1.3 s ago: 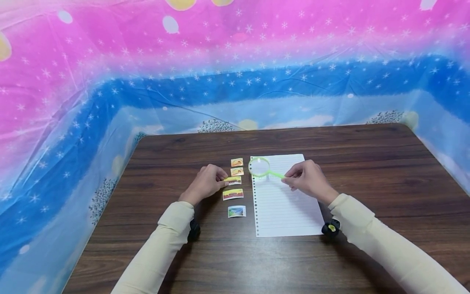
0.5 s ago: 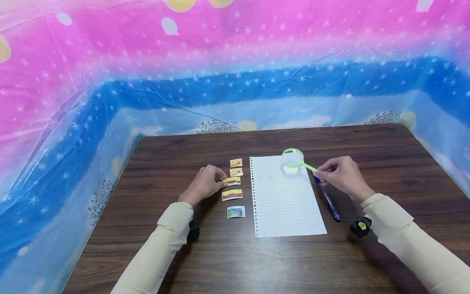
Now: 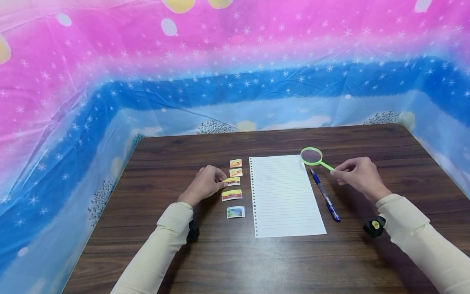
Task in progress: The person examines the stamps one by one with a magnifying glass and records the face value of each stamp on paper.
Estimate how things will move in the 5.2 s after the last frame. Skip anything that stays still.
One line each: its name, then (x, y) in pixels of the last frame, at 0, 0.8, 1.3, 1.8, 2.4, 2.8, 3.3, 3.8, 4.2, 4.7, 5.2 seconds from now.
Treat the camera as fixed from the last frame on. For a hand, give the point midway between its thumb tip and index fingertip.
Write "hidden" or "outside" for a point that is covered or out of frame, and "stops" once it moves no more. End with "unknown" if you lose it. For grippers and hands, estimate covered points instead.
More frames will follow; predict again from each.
green magnifying glass: (319, 161) (328, 164) stops
blue ballpoint pen: (326, 196) (326, 196) (326, 196) (326, 196) (326, 196) (326, 196) (325, 195) (325, 194) (327, 192) (328, 181) (327, 171)
left hand: (223, 180) (223, 180) (223, 180) (223, 180) (227, 177) (243, 185) (258, 196) (265, 204) stops
right hand: (325, 171) (333, 174) (333, 177) (332, 177) (331, 174) (323, 181) (316, 191) (316, 194) (317, 192) (320, 181) (321, 172)

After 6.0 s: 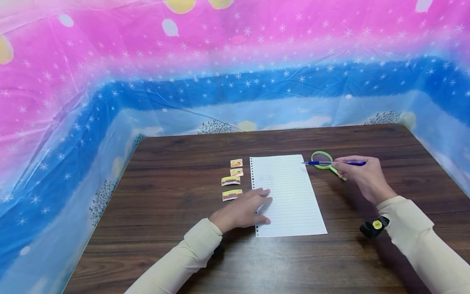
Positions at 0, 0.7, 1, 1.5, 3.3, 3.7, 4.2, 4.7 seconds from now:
blue ballpoint pen: (334, 163) (335, 156) (331, 156) (324, 154) (303, 165) stops
right hand: (324, 162) (319, 156) (312, 156) (301, 157) (282, 168) stops

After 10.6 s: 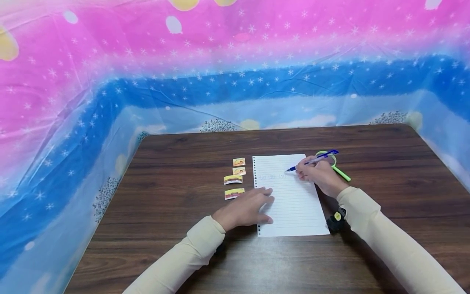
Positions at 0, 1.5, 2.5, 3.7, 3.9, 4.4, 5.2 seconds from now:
blue ballpoint pen: (311, 162) (325, 164) (338, 172) (338, 192) (336, 193) (335, 195) (331, 193)
left hand: (267, 207) (235, 166) stops
right hand: (290, 165) (309, 161) (327, 169) (329, 191) (327, 192) (326, 194) (333, 173)

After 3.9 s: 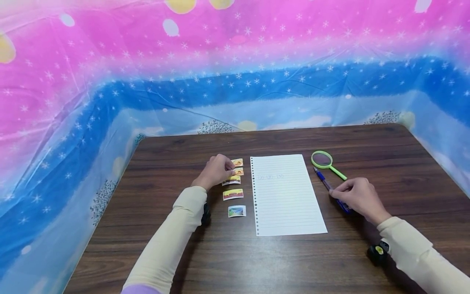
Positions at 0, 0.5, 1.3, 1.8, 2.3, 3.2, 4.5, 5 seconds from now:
green magnifying glass: (328, 165) (328, 165) (328, 165) (328, 165) (328, 165) (303, 165) (259, 173) (253, 173)
right hand: (324, 192) (322, 193) (329, 172) (330, 173) (331, 176) (309, 173) (269, 179) (263, 179)

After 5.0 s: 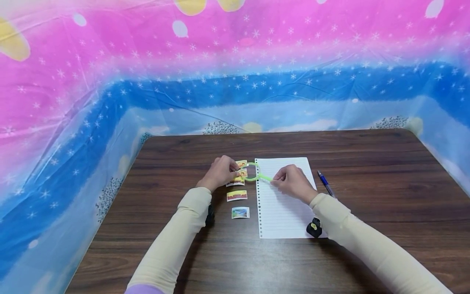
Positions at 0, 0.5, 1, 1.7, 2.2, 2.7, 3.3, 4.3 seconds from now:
green magnifying glass: (258, 175) (255, 173) (255, 173) (266, 169) (285, 167) (314, 164) (337, 166) (340, 171)
right hand: (267, 181) (264, 180) (264, 180) (276, 177) (295, 176) (320, 174) (340, 177) (342, 183)

